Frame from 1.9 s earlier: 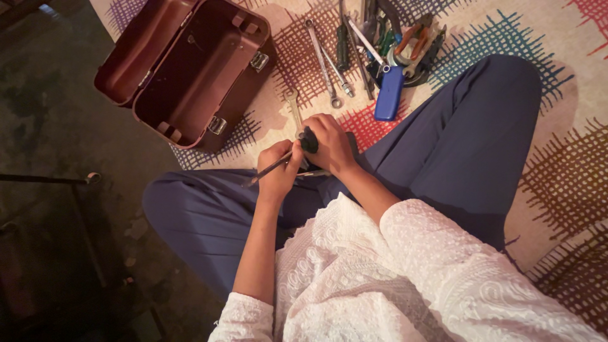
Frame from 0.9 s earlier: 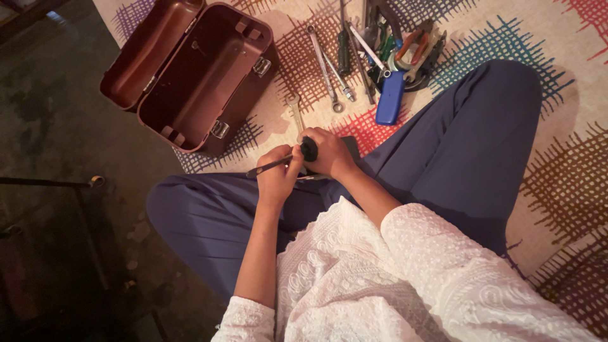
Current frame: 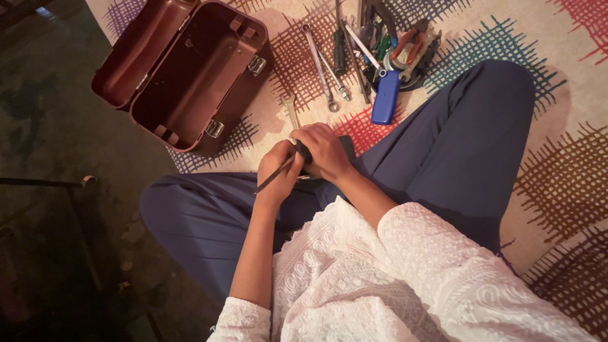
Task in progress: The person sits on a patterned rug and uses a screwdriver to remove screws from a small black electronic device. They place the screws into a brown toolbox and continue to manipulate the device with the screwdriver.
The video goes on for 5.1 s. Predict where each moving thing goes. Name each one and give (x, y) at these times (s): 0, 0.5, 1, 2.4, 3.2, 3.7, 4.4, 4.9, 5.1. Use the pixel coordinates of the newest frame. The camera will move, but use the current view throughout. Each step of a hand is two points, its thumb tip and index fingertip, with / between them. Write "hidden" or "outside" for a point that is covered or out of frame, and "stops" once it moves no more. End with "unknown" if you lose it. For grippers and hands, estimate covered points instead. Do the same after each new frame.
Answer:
green-handled screwdriver: (288, 161) (288, 162) (283, 157) (285, 134) (282, 140) (280, 137) (272, 129) (267, 126) (258, 127)
left hand: (303, 153)/(293, 155) (301, 153)/(291, 158) (302, 144)/(291, 160) (300, 142)/(291, 138) (296, 145)/(291, 134) (293, 142)/(288, 132) (286, 138)/(282, 128) (281, 137)/(277, 127) (274, 134)/(271, 126)
right hand: (297, 157)/(294, 136) (301, 152)/(303, 136) (298, 145)/(307, 132) (295, 156)/(303, 137) (295, 155)/(305, 135) (298, 157)/(304, 139) (292, 160)/(305, 146) (298, 161)/(300, 140) (299, 160)/(299, 141)

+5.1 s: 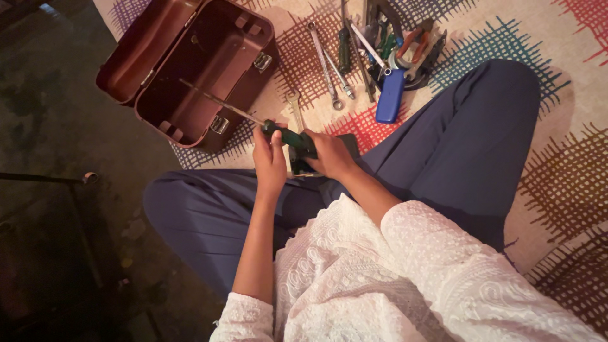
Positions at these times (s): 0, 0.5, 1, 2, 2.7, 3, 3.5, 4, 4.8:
green-handled screwdriver: (261, 123) (260, 124) (296, 119) (310, 143) (304, 134) (261, 117) (248, 114) (200, 91) (197, 77)
small black pad: (307, 147) (310, 144) (316, 131) (319, 131) (333, 118) (326, 118) (320, 122) stops
left hand: (277, 131)/(274, 123) (274, 131)/(271, 124) (290, 138)/(283, 128) (310, 150)/(300, 142) (301, 144)/(290, 136) (268, 133)/(262, 129) (265, 137)/(260, 130) (209, 117)/(198, 102) (201, 89)/(191, 74)
right hand: (302, 158)/(302, 138) (301, 153)/(305, 137) (309, 137)/(321, 102) (315, 130)/(316, 120) (324, 125)/(356, 88) (316, 121)/(335, 93) (319, 128)/(325, 112) stops

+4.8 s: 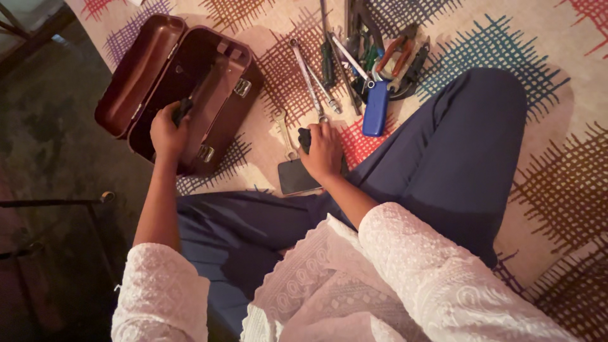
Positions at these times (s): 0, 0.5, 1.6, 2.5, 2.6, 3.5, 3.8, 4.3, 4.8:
green-handled screwdriver: (188, 102) (188, 111) (196, 113) stops
green-handled screwdriver: (326, 44) (326, 44) (326, 44) hidden hidden (320, 48) (309, 84) (327, 130) (326, 135)
small black pad: (305, 139) (304, 138) (310, 136) (348, 65) (349, 66) (354, 65) (354, 72) (339, 121) (326, 125)
left hand: (186, 117)/(176, 104) (183, 129)/(173, 120) (223, 106)/(209, 95) (335, 75)/(331, 65) (335, 72)/(330, 64) (324, 63)/(320, 67) (315, 118)/(311, 126) (322, 163)/(316, 168) (325, 163)/(314, 164)
right hand: (301, 146)/(309, 128) (301, 143)/(309, 126) (304, 139)/(313, 124) (345, 59)/(351, 52) (347, 59)/(353, 53) (352, 57)/(361, 53) (351, 69)/(365, 53) (338, 127)/(343, 108) (328, 140)/(321, 125)

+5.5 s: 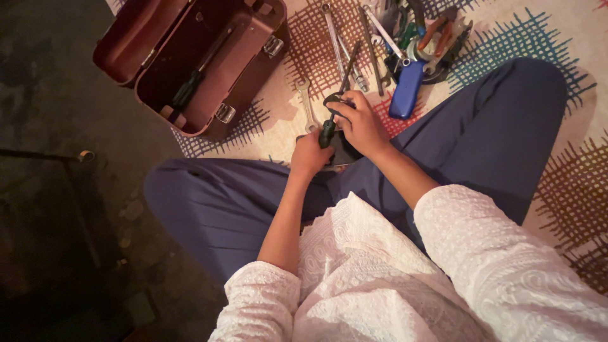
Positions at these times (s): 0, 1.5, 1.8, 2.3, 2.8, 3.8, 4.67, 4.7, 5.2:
small black pad: (337, 103) (354, 102) (337, 105) (333, 112) (339, 118) hidden (332, 124) (333, 124) (336, 118)
left hand: (332, 147)/(325, 134) (319, 135)/(313, 129) (322, 131)/(314, 125) (319, 132)/(315, 123) (325, 134)/(320, 118) (321, 130)/(311, 124) (311, 132)/(305, 123) (310, 132)/(306, 121) (330, 127)/(309, 115)
right hand: (338, 119)/(330, 105) (356, 101)/(354, 80) (331, 122)/(322, 99) (330, 128)/(320, 104) (339, 120)/(331, 107) (336, 126)/(317, 101) (333, 119)/(322, 106) (334, 118)/(322, 106) (335, 115)/(329, 102)

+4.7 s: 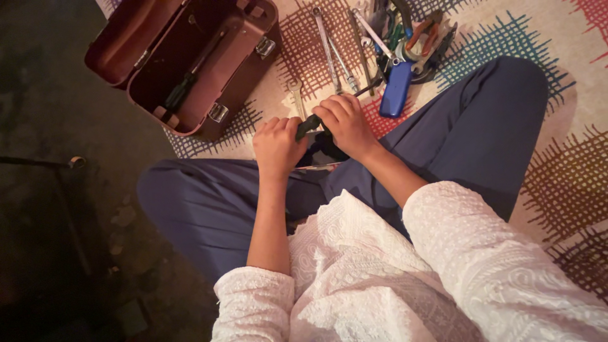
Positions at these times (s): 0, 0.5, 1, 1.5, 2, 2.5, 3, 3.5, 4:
green-handled screwdriver: (326, 113) (325, 113) (326, 114) (327, 115) (326, 123) (318, 112) (304, 105) (310, 110) (308, 109)
small black pad: (326, 126) (329, 120) (328, 115) (335, 109) (335, 122) (328, 125) (324, 115) stops
left hand: (304, 134)/(299, 123) (324, 128)/(303, 115) (323, 125)/(304, 126) (328, 135)/(297, 118) (336, 126)/(328, 112) (324, 115)/(318, 106) (313, 110)/(307, 93) (319, 115)/(317, 102) (319, 115)/(316, 101)
right hand: (327, 121)/(316, 109) (328, 117)/(323, 104) (328, 116)/(324, 101) (339, 110)/(332, 94) (327, 121)/(326, 106) (327, 122)/(321, 105) (324, 121)/(321, 106) (323, 118)/(318, 102) (323, 121)/(316, 105)

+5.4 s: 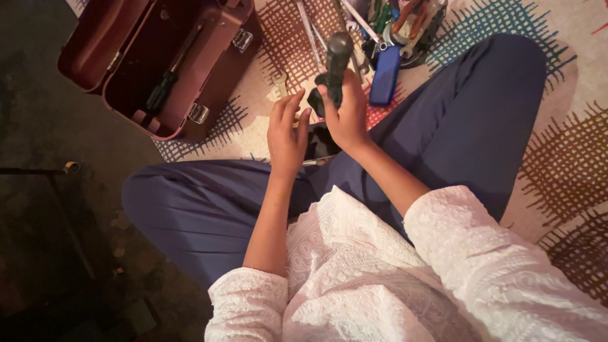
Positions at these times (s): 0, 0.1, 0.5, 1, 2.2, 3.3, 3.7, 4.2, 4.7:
green-handled screwdriver: (334, 84) (336, 84) (308, 93) (288, 107) (283, 76) (309, 103) (299, 102) (306, 103) (306, 105)
small black pad: (318, 101) (322, 105) (315, 108) (314, 113) (333, 85) (346, 94) (331, 98) (341, 100) (343, 102)
left hand: (309, 110)/(302, 88) (308, 110)/(301, 88) (308, 110)/(302, 96) (304, 112)/(305, 103) (270, 103)/(269, 92) (294, 119)/(292, 113) (285, 116)/(281, 113) (291, 115)/(286, 114) (290, 117)/(284, 117)
right hand: (321, 87)/(327, 72) (324, 92)/(331, 79) (315, 108)/(317, 89) (311, 113)/(306, 97) (334, 93)/(349, 66) (355, 81)/(367, 61) (332, 86)/(347, 65) (357, 75)/(359, 68) (356, 73)/(355, 74)

